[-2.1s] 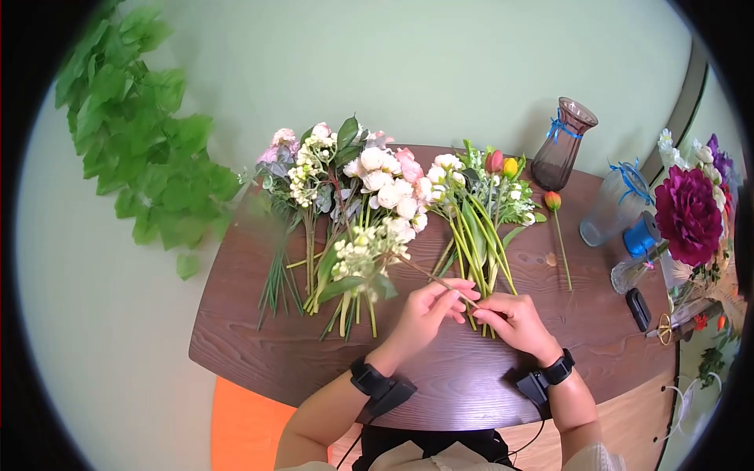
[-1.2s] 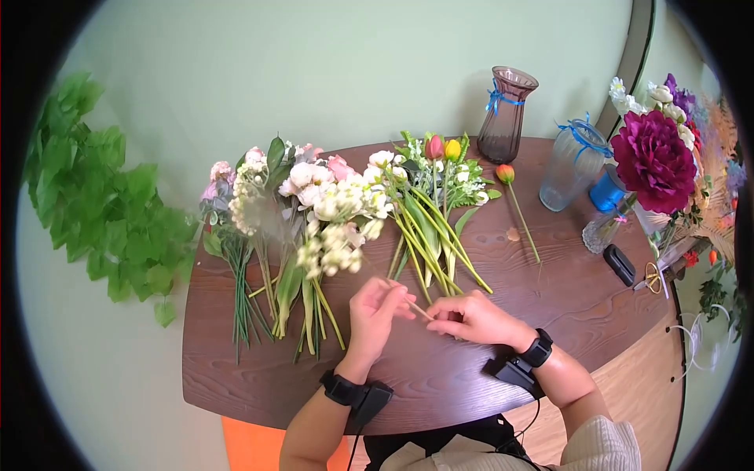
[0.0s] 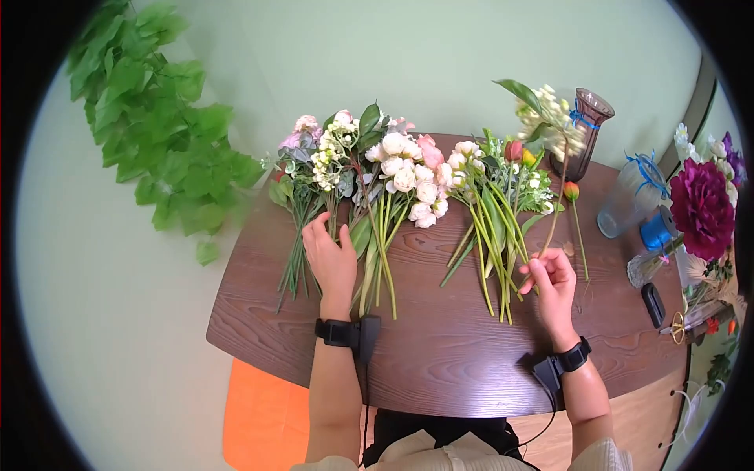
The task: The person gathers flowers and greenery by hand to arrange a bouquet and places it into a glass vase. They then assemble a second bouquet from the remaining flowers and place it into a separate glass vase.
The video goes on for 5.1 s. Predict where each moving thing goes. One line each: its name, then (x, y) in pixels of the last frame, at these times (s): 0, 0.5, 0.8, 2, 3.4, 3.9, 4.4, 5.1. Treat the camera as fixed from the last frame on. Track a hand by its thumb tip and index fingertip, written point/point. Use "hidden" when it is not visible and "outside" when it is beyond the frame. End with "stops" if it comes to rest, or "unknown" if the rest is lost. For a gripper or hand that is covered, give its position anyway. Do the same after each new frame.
small white berry sprig: (558, 147) (608, 225) (618, 210) (585, 228) stops
white berry sprig with large leaves: (339, 159) (342, 156) (308, 157) (402, 141) (441, 154) (479, 168) (485, 170) (530, 198)
left hand: (341, 225)/(328, 217) (378, 234)/(369, 228) (369, 225)/(365, 219) (442, 257)/(447, 238) (464, 269)/(469, 251) (479, 287)/(486, 270) (478, 287)/(489, 267) (481, 288)/(493, 273)
right hand: (532, 262)/(532, 258) (544, 251)/(545, 248) (534, 259)/(536, 246) (538, 254)/(538, 249) (514, 281)/(513, 271) (474, 318)/(472, 305) (475, 316)/(470, 303) (476, 318)/(473, 299)

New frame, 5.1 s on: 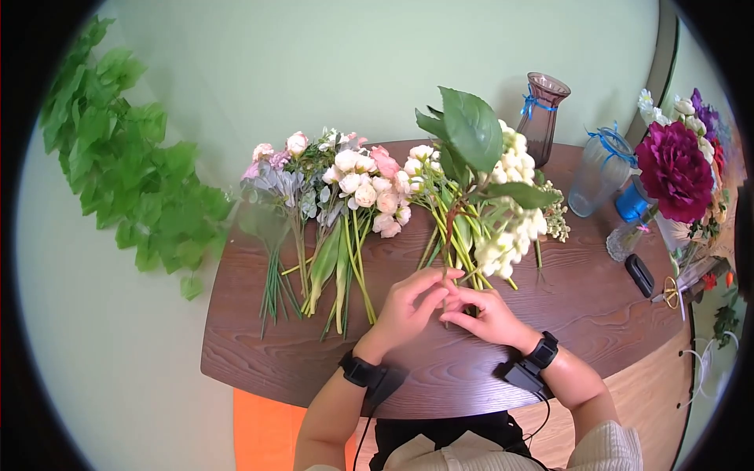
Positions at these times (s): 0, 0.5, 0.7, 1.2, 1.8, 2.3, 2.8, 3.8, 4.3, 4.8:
white berry sprig with large leaves: (481, 194) (480, 193) (524, 187) (554, 188) (528, 170) (521, 169) stops
bunch of white peonies: (352, 188) (352, 188) (351, 192) (346, 183) (340, 172) (345, 188) (348, 200) (344, 219) (348, 221) (343, 227)
left hand: (445, 290)/(455, 274) (365, 261)/(342, 253) (358, 259)/(343, 256) (337, 243)/(338, 239) (335, 238)/(359, 224) (376, 253)/(385, 239) (393, 266)/(399, 251) (397, 270)/(400, 250) (383, 268)/(402, 249) (381, 273)/(402, 252)
right hand: (447, 319)/(440, 301) (451, 306)/(448, 296) (455, 298)/(453, 289) (484, 263)/(484, 256) (526, 268)/(523, 263) (528, 266)/(532, 250) (429, 316)/(425, 296) (409, 320)/(398, 318) (409, 326)/(407, 325) (411, 324)/(403, 318)

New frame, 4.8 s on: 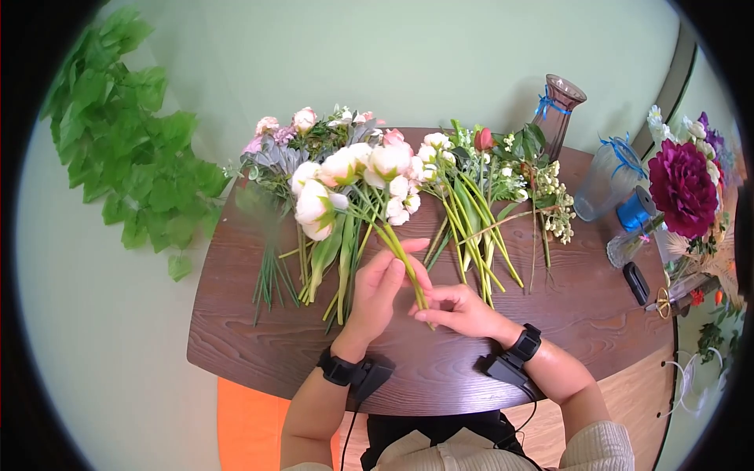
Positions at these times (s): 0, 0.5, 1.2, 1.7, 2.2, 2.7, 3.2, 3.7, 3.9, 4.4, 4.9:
bunch of white peonies: (362, 210) (347, 216) (346, 217) (440, 251) (445, 255) (449, 258) stops
left hand: (400, 263)/(421, 241) (370, 245)/(397, 225) (368, 243)/(393, 233) (443, 273)/(451, 290) (442, 276)/(452, 294) (446, 280)/(454, 297) (446, 283)/(454, 300) (448, 282)/(454, 300) (447, 282)/(452, 298) (449, 285)/(455, 301) (452, 290)/(457, 306)
right hand: (420, 317)/(412, 310) (418, 324)/(411, 321) (419, 332)/(409, 323) (463, 254)/(455, 249) (469, 250)/(465, 226) (473, 250)/(466, 235) (490, 233)/(474, 225) (487, 247)/(485, 237) (460, 270)/(460, 251) (458, 272)/(458, 250) (457, 275)/(452, 245)

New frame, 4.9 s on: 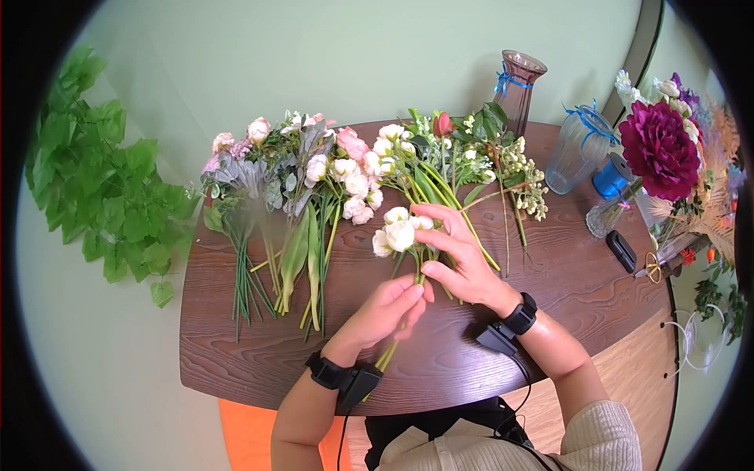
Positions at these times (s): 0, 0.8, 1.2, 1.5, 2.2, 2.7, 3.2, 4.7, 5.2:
bunch of white peonies: (412, 254) (348, 229) (342, 228) (339, 228) (332, 230) (304, 235) (317, 238) (328, 229) (326, 231)
pair of white peony stems: (418, 166) (418, 166) (418, 166) (421, 166) (432, 118) (329, 203) (321, 238) hidden hidden
left hand: (420, 285)/(428, 300) (360, 248)/(376, 257) (356, 247)/(371, 253) (355, 246)/(372, 249) (350, 247)/(370, 243) (328, 246)/(348, 234) (330, 247)/(348, 230) (332, 247)/(352, 250) (331, 246)/(352, 250)
right hand: (421, 269)/(412, 238) (446, 229)/(448, 216) (458, 224)/(469, 206) (462, 217)/(472, 215) (465, 203)/(458, 201) (415, 262)/(410, 250) (398, 290)/(390, 272) (390, 315)/(397, 319) (388, 320)/(399, 316)

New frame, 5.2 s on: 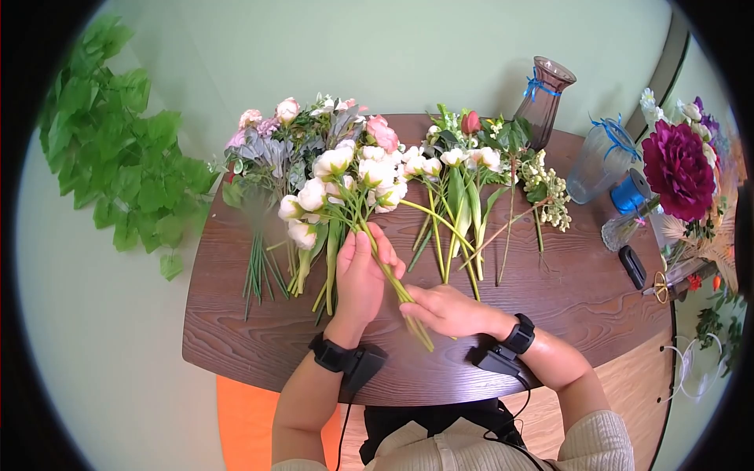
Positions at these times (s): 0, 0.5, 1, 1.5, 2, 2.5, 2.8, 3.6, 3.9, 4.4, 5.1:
bunch of white peonies: (352, 214) (350, 219) (346, 219) (335, 216) (329, 217) (335, 215) (337, 215) (344, 218) (344, 213) (343, 211) (352, 215)
white peony stem: (406, 203) (406, 203) (394, 200) (394, 149) (339, 228) hidden hidden hidden hidden hidden hidden
white peony stem: (474, 183) (474, 183) (474, 183) (474, 183) (474, 183) (474, 183) (474, 183) (461, 190) (418, 146) (346, 222) hidden
left hand: (356, 229)/(377, 235) (352, 225)/(369, 238) (348, 224)/(366, 236) (342, 223)/(358, 235) (336, 224)/(357, 226) (342, 223)/(361, 229) (344, 222)/(360, 232) (350, 223)/(365, 234) (354, 223)/(369, 233) (356, 220)/(374, 228) (360, 224)/(383, 227)
right hand: (404, 309)/(415, 307) (423, 268)/(426, 263) (451, 232)/(458, 224) (449, 228)/(454, 222) (413, 278)/(417, 271) (418, 270)/(422, 262) (450, 244)/(462, 237) (452, 257)/(468, 238) (444, 248)/(442, 235) (413, 273)/(405, 270) (408, 277)/(405, 273)

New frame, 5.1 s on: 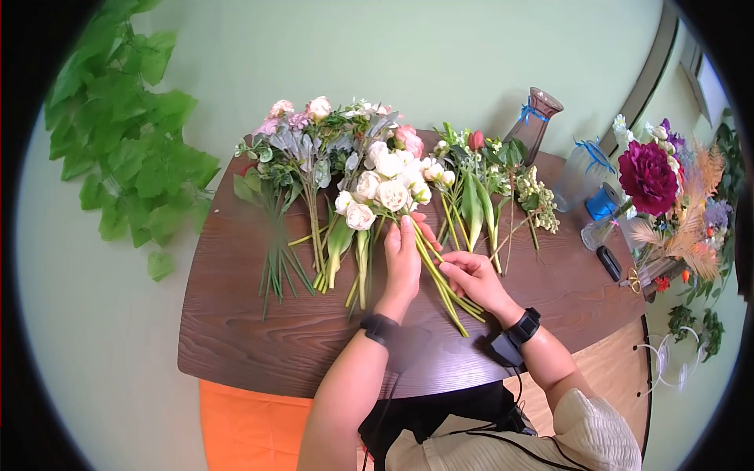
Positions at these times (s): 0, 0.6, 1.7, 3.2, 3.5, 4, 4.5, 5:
bunch of white peonies: (392, 210) (391, 211) (391, 209) (406, 203) (399, 203) (389, 202) (395, 206) (288, 192)
white peony stem: (448, 198) (448, 198) (419, 203) hidden hidden hidden hidden hidden
white peony stem: (441, 194) (441, 194) (441, 194) (436, 193) (450, 172) (406, 220) hidden hidden
left hand: (404, 217)/(422, 221) (400, 215)/(413, 226) (402, 215)/(416, 227) (412, 218)/(426, 230) (403, 215)/(419, 226) (396, 217)/(414, 225) (403, 216)/(422, 224) (283, 203)/(305, 198)
right hand: (444, 267)/(437, 264) (473, 243)/(482, 240) (466, 263)/(466, 245) (461, 247)/(465, 230) (474, 242)/(476, 231) (465, 268)/(467, 259) (459, 280)/(450, 263) (439, 256)/(435, 238)

